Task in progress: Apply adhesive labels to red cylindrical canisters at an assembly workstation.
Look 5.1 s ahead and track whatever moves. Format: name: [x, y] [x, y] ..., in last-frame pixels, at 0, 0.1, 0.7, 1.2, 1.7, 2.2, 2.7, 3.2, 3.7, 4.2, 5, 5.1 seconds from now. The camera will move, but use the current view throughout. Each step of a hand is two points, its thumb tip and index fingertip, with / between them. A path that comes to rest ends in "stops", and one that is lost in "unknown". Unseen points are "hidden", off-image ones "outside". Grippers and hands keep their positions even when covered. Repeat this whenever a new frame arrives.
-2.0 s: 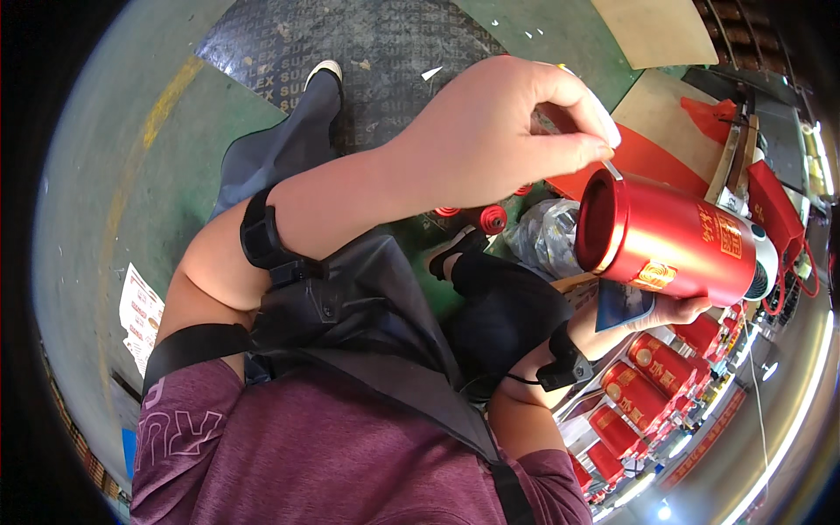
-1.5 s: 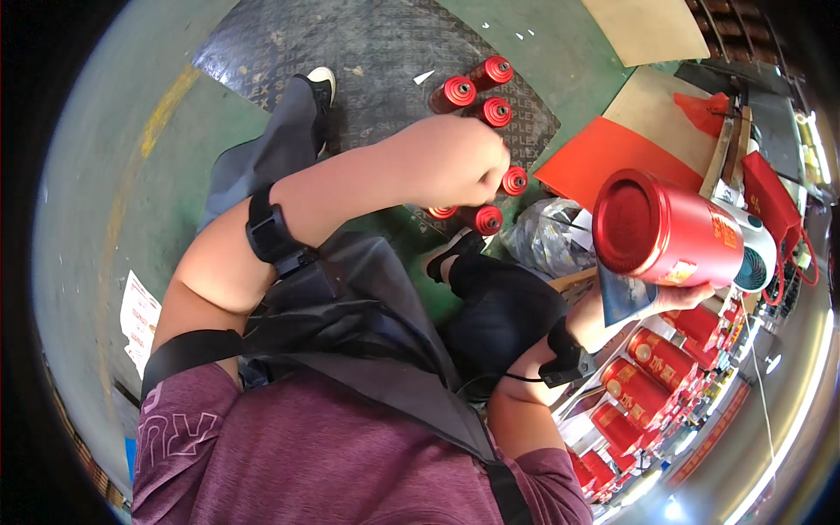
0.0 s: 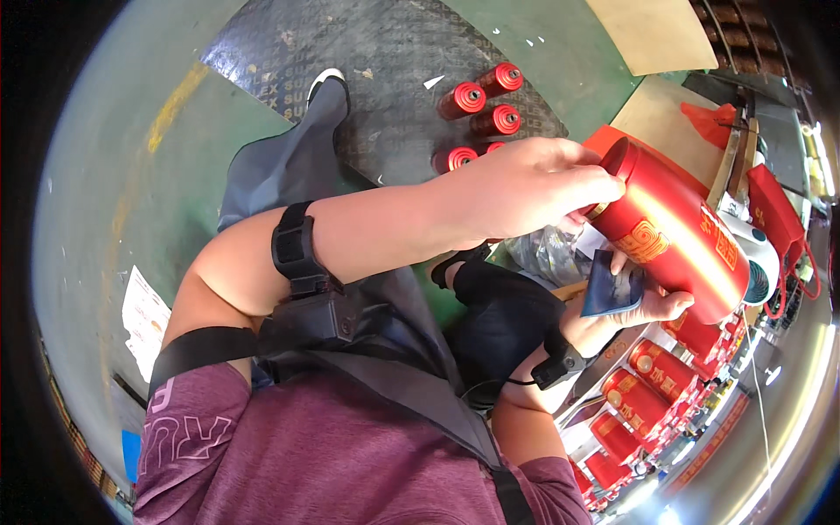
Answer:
red canister with gold lettering: [672, 231] [671, 231] [672, 231] [674, 229] [672, 230] [673, 228] [673, 227] [677, 226] [677, 223] [669, 214] [635, 261] [629, 356]
blue squeegee card: [612, 285] [611, 283] [612, 283] [614, 287] [612, 285] [615, 284] [616, 284] [621, 284] [626, 283] [628, 279] [598, 353] [591, 434]
thin strip of label backing film: [596, 210] [592, 206] [595, 205] [597, 205] [589, 193] [596, 193] [592, 198] [597, 209] [599, 223] [578, 217] hidden hidden
left hand: [613, 185]/[611, 179] [609, 179]/[613, 185] [600, 190]/[615, 183] [600, 189]/[608, 149] [578, 184]/[593, 168] [589, 181]/[606, 167] [586, 186]/[589, 174] [581, 213]/[575, 202] [569, 239]/[573, 230] [535, 232]/[535, 226] [442, 38]/[444, 26] [440, 38]/[447, 26]
right hand: [686, 299]/[679, 231] [684, 301]/[678, 230] [689, 306]/[665, 238] [693, 296]/[682, 235] [693, 291]/[680, 241] [701, 283]/[684, 236] [699, 277]/[679, 233] [699, 279]/[686, 233] [707, 274]/[692, 230] [707, 271]/[684, 221] [681, 325]/[670, 281] [661, 407]/[665, 361]

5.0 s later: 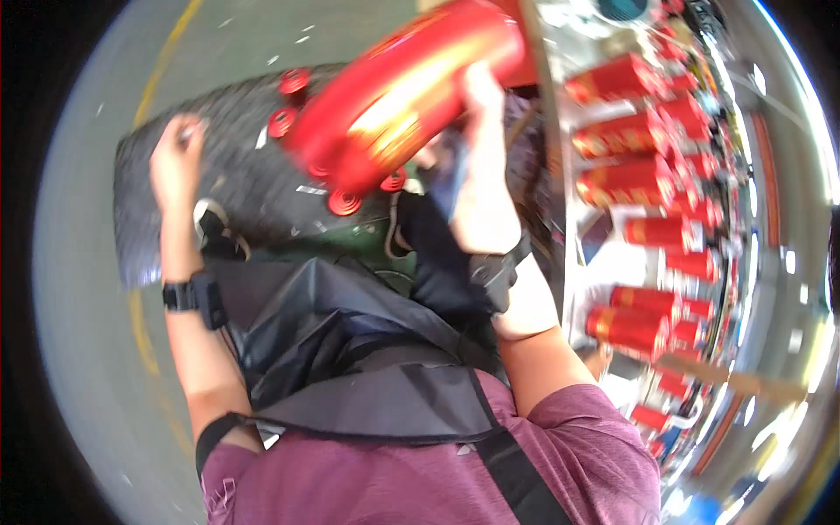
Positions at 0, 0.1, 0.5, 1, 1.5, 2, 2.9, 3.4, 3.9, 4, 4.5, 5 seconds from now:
red canister with gold lettering: [400, 92] [460, 153] [662, 331] [619, 310] [614, 297] [614, 297] hidden hidden hidden hidden hidden hidden
red canister with gold labels: [282, 127] [282, 127] [282, 127] [282, 127] [282, 127] [282, 127] [282, 127] [283, 134] [261, 134] [247, 128] [306, 71] [329, 39]
blue squeegee card: [449, 181] [509, 253] [628, 399] hidden hidden hidden [357, 179] [325, 144] [312, 131] [316, 117] [448, 88] [405, 111]
left hand: [201, 128]/[197, 120] [203, 127]/[201, 116] [210, 121]/[211, 113] [123, 234]/[124, 235] [164, 326]/[163, 322] [172, 342]/[166, 335] [154, 175]/[158, 162] [139, 173]/[134, 158] [172, 150]/[165, 137] [197, 140]/[177, 127] [280, 134]/[247, 74] [325, 96]/[285, 43]
right hand: [475, 78]/[447, 66] [527, 155]/[500, 118] [645, 357]/[677, 317] [603, 318]/[644, 311] [614, 319]/[671, 317] [612, 327]/[659, 310] [321, 170]/[327, 147] [287, 131]/[295, 110] [272, 118]/[281, 102] [265, 102]/[277, 88] [444, 13]/[420, 21] [420, 15]/[381, 26]

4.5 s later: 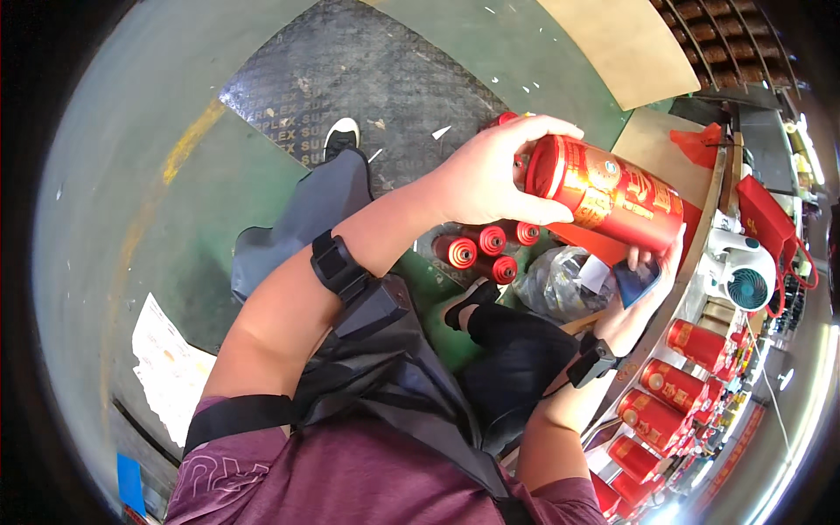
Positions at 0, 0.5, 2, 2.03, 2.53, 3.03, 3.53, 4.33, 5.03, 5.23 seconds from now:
red canister with gold labels: [606, 193] [645, 201] [620, 175] [620, 175] [622, 179] [626, 181] [618, 184] [617, 178] [634, 191] [640, 192]
blue squeegee card: [635, 280] [608, 273] [589, 259] [588, 259] [592, 262] [591, 263] [580, 266] [591, 261] [606, 268] [611, 270]
left hand: [558, 218]/[574, 137] [606, 231]/[611, 151] [595, 194]/[590, 129] [596, 197]/[591, 130] [599, 209]/[599, 135] [605, 205]/[600, 138] [574, 135]/[587, 134] [584, 163]/[581, 131] [581, 230]/[599, 135] [584, 231]/[597, 139]
right hand: [683, 236]/[662, 217] [683, 237]/[644, 197] [664, 200]/[622, 169] [665, 200]/[623, 169] [676, 209]/[627, 175] [670, 212]/[627, 177] [654, 207]/[615, 181] [666, 206]/[626, 171] [685, 219]/[647, 179] [693, 227]/[655, 181]

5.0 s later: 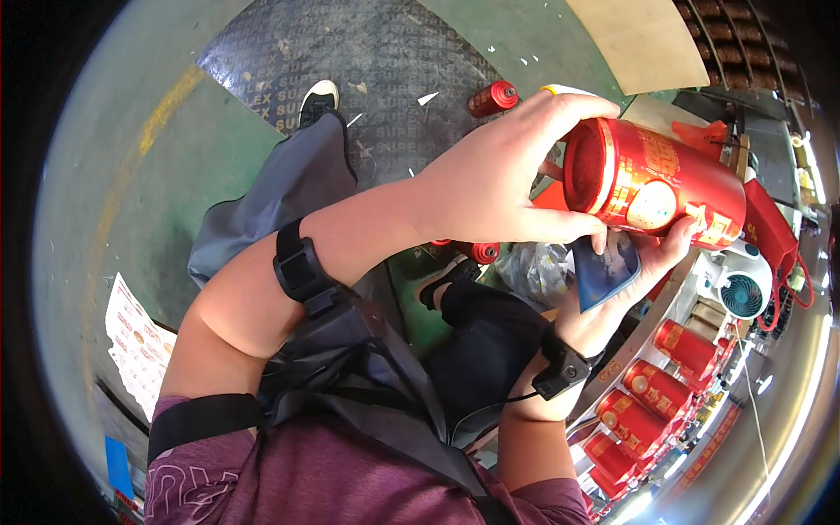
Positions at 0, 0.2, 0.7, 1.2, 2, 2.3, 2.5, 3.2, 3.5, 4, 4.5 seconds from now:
red canister with gold labels: [654, 182] [660, 185] [671, 193] [664, 192] [672, 201] [659, 190] [656, 188] [660, 186] [654, 182] [652, 181] [659, 194]
blue squeegee card: [605, 269] [610, 271] [614, 276] [617, 280] [617, 286] [616, 282] [616, 278] [611, 272] [609, 271] [610, 274] [621, 285]
left hand: [581, 222]/[615, 106] [585, 223]/[611, 112] [593, 234]/[616, 129] [586, 231]/[623, 133] [587, 207]/[616, 133] [583, 177]/[602, 131] [582, 177]/[597, 128] [587, 218]/[603, 127] [583, 214]/[595, 127] [591, 201]/[597, 136] [582, 237]/[623, 126]
right hand: [707, 225]/[663, 170] [714, 236]/[673, 174] [702, 256]/[674, 189] [707, 248]/[679, 188] [715, 252]/[687, 204] [710, 230]/[679, 197] [702, 229]/[671, 199] [701, 233]/[669, 190] [693, 218]/[660, 192] [702, 219]/[664, 192] [717, 254]/[675, 208]

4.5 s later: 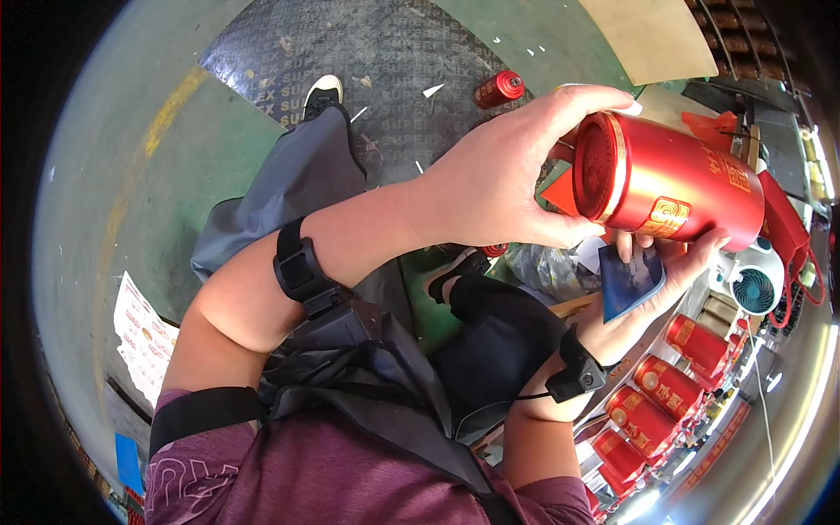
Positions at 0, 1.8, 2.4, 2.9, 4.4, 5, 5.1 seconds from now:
blue squeegee card: [630, 278] [610, 277] [616, 282] stops
left hand: [588, 226]/[626, 108] [603, 161]/[608, 80] [603, 160]/[607, 85] [603, 155]/[613, 87] [601, 160]/[609, 90] [600, 166]/[610, 95] [598, 174]/[610, 95]
right hand: [730, 246]/[686, 197] [724, 245]/[658, 172] [727, 251]/[665, 178] [727, 251]/[674, 180] [725, 249]/[665, 196] [730, 247]/[677, 187] [733, 247]/[681, 189]

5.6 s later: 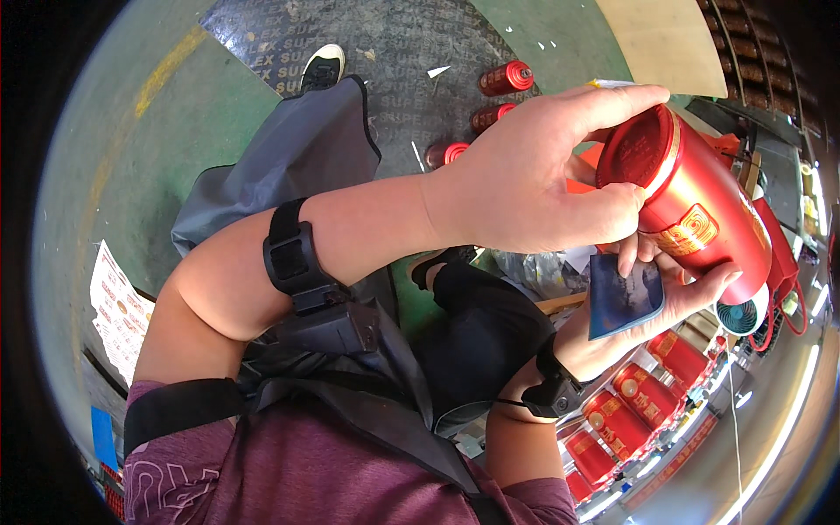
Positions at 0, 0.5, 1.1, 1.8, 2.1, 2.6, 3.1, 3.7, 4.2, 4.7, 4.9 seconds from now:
left hand: [632, 198]/[648, 109] [640, 191]/[651, 111] [641, 188]/[650, 120] [628, 191]/[632, 122] [627, 196]/[642, 119] [628, 195]/[640, 122] [627, 191]/[639, 115] [625, 191]/[635, 115] [623, 197]/[639, 119] [616, 212]/[643, 119] [620, 214]/[644, 121]
right hand: [734, 275]/[691, 211] [739, 270]/[688, 210] [735, 277]/[702, 205] [736, 258]/[697, 210] [738, 266]/[701, 217] [742, 262]/[708, 220] [737, 260]/[704, 213] [736, 261]/[701, 212] [741, 269]/[704, 215] [735, 267]/[701, 210] [739, 265]/[697, 208]

